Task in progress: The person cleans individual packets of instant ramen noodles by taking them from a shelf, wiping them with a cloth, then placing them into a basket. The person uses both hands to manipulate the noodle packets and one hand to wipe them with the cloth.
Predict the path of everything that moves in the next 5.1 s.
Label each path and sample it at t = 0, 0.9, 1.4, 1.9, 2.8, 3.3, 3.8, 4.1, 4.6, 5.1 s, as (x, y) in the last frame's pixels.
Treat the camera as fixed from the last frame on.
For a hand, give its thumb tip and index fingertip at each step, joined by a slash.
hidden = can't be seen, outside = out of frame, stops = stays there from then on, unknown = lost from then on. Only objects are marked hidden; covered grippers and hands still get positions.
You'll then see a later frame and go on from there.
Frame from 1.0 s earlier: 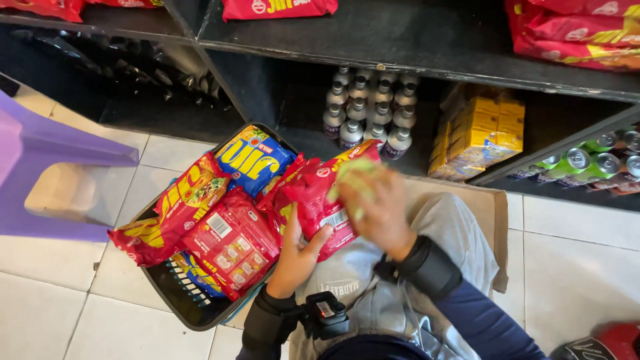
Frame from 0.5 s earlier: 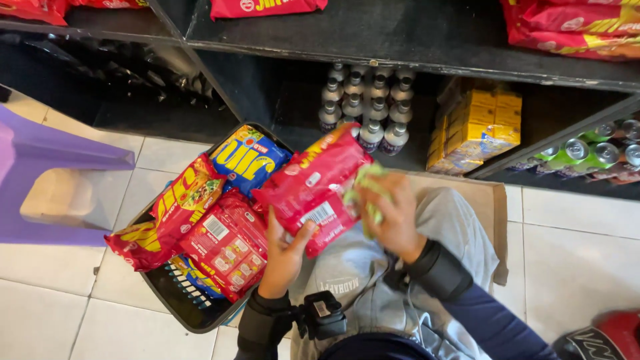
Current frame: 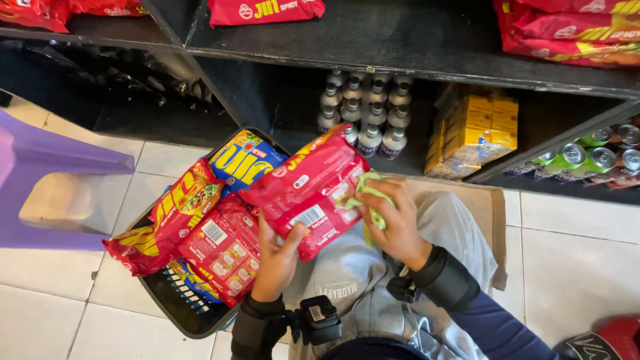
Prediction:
red Jin spicy ramen packet: (311, 192) (340, 173) (385, 209) (368, 211) (358, 234) (348, 230) (339, 212) (293, 199) (193, 227) (185, 241)
light green cloth: (370, 203) (359, 198) (440, 246) (430, 207) (389, 214) (380, 214) (397, 205) (336, 225) (246, 237) (220, 254)
left hand: (303, 226)/(279, 194) (352, 246)/(324, 192) (354, 218)/(322, 178) (372, 239)/(364, 213) (381, 265)/(372, 223) (374, 261)/(363, 224) (325, 251)/(322, 235) (297, 248)/(288, 216) (199, 279)/(187, 264) (201, 282)/(167, 263)
right hand: (362, 204)/(360, 192) (347, 233)/(351, 172) (422, 212)/(428, 199) (423, 207)/(430, 199) (380, 241)/(372, 230) (362, 248)/(361, 234) (375, 234)/(375, 204) (324, 235)/(335, 182) (226, 255)/(217, 215) (233, 267)/(201, 250)

